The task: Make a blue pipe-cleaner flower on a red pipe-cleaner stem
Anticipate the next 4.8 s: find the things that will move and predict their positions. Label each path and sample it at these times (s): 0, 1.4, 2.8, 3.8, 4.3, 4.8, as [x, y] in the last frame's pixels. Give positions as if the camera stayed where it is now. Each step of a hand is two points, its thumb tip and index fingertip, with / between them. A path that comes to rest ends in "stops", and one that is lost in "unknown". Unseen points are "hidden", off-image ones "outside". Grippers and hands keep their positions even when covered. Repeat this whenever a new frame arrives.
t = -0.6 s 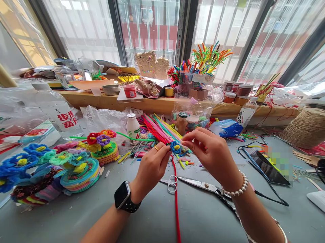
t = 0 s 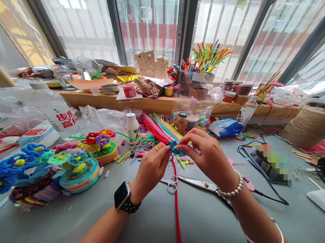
left hand: [170, 153]/[173, 154] [170, 153]/[173, 159] [171, 155]/[174, 160] [171, 156]/[176, 155] [171, 155]/[174, 158] [172, 155]/[174, 160]

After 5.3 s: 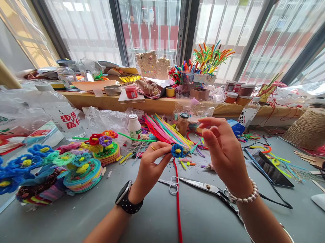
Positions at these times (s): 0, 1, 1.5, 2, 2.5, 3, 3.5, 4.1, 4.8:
blue pipe-cleaner flower with yellow center: [178, 151] [177, 152] [163, 140] [164, 141] [157, 135] [174, 149] [174, 149] stops
small silver scissors: [171, 184] [171, 184] [171, 184] [168, 191] [180, 165] [183, 170] [183, 172] stops
left hand: [171, 155]/[176, 151] [174, 156]/[176, 155] [166, 148]/[168, 147] [164, 146]/[168, 148] [157, 142]/[157, 142] [168, 153]/[168, 156] [169, 155]/[169, 159] [170, 156]/[170, 161] [172, 158]/[170, 163]
right hand: [201, 133]/[195, 126] [182, 145]/[184, 152] [174, 181]/[176, 180] [175, 188]/[172, 188] [182, 166]/[186, 173] [177, 179]/[181, 181] [177, 182]/[185, 182] [176, 182]/[186, 182] [176, 182]/[182, 186]

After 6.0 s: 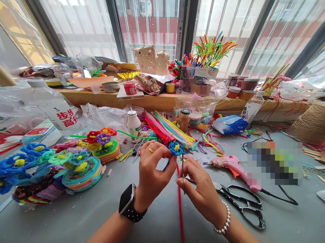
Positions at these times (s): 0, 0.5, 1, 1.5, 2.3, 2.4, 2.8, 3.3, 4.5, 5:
blue pipe-cleaner flower with yellow center: [176, 148] [175, 147] [175, 147] [175, 146] [177, 147] [176, 147] [177, 147] [178, 149] [170, 151] [174, 157]
small silver scissors: [183, 171] [183, 170] [183, 173] [185, 167] [187, 169] [187, 168] [191, 166] [191, 170] [177, 178] [135, 215]
left hand: [173, 154]/[171, 162] [172, 153]/[169, 161] [172, 153]/[169, 161] [171, 153]/[170, 156] [169, 151]/[173, 151] [169, 150]/[173, 151] [168, 149]/[173, 148] [168, 149]/[173, 149] [166, 153]/[167, 155] [170, 156]/[171, 159]
right hand: [177, 179]/[183, 182] [177, 178]/[185, 184] [176, 181]/[183, 186] [181, 174]/[188, 184] [181, 179]/[192, 181] [181, 178]/[192, 180] [187, 176]/[196, 182] [186, 179]/[201, 184] [169, 191]/[175, 189] outside/[144, 222]

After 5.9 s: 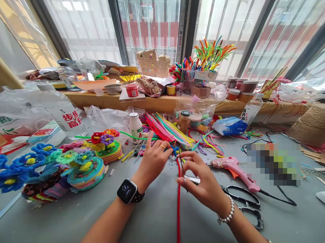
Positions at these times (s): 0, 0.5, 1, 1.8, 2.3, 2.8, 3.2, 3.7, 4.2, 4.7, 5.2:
blue pipe-cleaner flower with yellow center: [176, 151] [177, 150] [176, 144] [180, 148] [180, 152] [175, 144] [177, 146] [179, 149] [179, 150] [179, 150] [183, 155]
small silver scissors: [182, 169] [191, 157] [191, 157] [196, 152] [197, 151] [192, 162] [189, 167] [194, 170] [194, 170] [194, 161] [195, 173]
left hand: [168, 152]/[172, 153] [170, 151]/[174, 150] [170, 149]/[172, 147] [169, 150]/[175, 148] [170, 152]/[177, 151] [167, 147]/[171, 145] [167, 148]/[173, 147] [168, 149]/[174, 149] [169, 149]/[175, 149] [169, 150]/[175, 150] [172, 154]/[180, 154]
right hand: [177, 181]/[182, 181] [186, 165]/[189, 167] [186, 166]/[192, 172] [190, 159]/[188, 162] [191, 156]/[189, 160] [185, 171]/[193, 170] [183, 176]/[191, 175] [188, 180]/[196, 182] [189, 180]/[199, 182] [191, 173]/[202, 178] [191, 186]/[192, 180]

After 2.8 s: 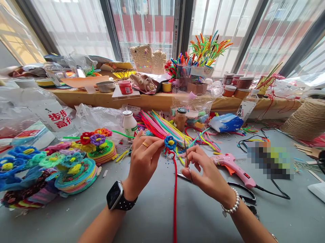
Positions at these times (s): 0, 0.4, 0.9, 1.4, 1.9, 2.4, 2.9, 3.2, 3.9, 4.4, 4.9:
blue pipe-cleaner flower with yellow center: [170, 142] [172, 145] [174, 148] [174, 149] [174, 149] [178, 154] [176, 154] [179, 159] [179, 161] [176, 156] [174, 165]
small silver scissors: [187, 161] [185, 166] [190, 169] [190, 169] [190, 160] [191, 172] [190, 169] [193, 169] [195, 175] [195, 170] [191, 178]
left hand: [161, 147]/[166, 144] [161, 148]/[167, 146] [163, 149]/[169, 148] [163, 149]/[170, 149] [163, 149]/[169, 149] [167, 154]/[175, 153] [165, 154]/[174, 155] [171, 159]/[177, 161] [173, 162]/[177, 165] [170, 159]/[173, 163] [171, 165]/[172, 171]
right hand: [181, 170]/[189, 169] [178, 176]/[187, 174] [183, 180]/[192, 181] [184, 180]/[195, 182] [187, 172]/[198, 178] [186, 186]/[188, 179] [183, 180]/[194, 180] [189, 186]/[197, 183] [204, 201]/[200, 190] [188, 185]/[205, 187] [199, 204]/[193, 189]

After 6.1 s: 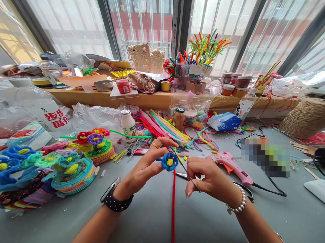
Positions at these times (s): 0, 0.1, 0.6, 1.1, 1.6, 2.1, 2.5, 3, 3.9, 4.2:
blue pipe-cleaner flower with yellow center: [170, 161] [172, 157] [168, 150] [170, 152] [171, 151] [172, 151] [171, 152] [169, 149] stops
small silver scissors: [188, 174] [191, 168] [186, 166] [186, 173] [186, 170] [186, 172] [185, 172] [184, 172] [184, 173] [185, 169]
left hand: [168, 163]/[172, 168] [169, 159]/[173, 162] [166, 152]/[166, 153] [169, 154]/[171, 155] [169, 154]/[170, 156] [170, 154]/[169, 156] [169, 154]/[168, 157] [167, 152]/[166, 154] stops
right hand: [180, 187]/[199, 186] [183, 177]/[200, 180] [189, 187]/[185, 180] [183, 197]/[188, 183] [175, 185]/[195, 178] [176, 190]/[190, 182] [176, 191]/[195, 182] [175, 190]/[190, 183] [175, 193]/[193, 184] [177, 182]/[194, 183]

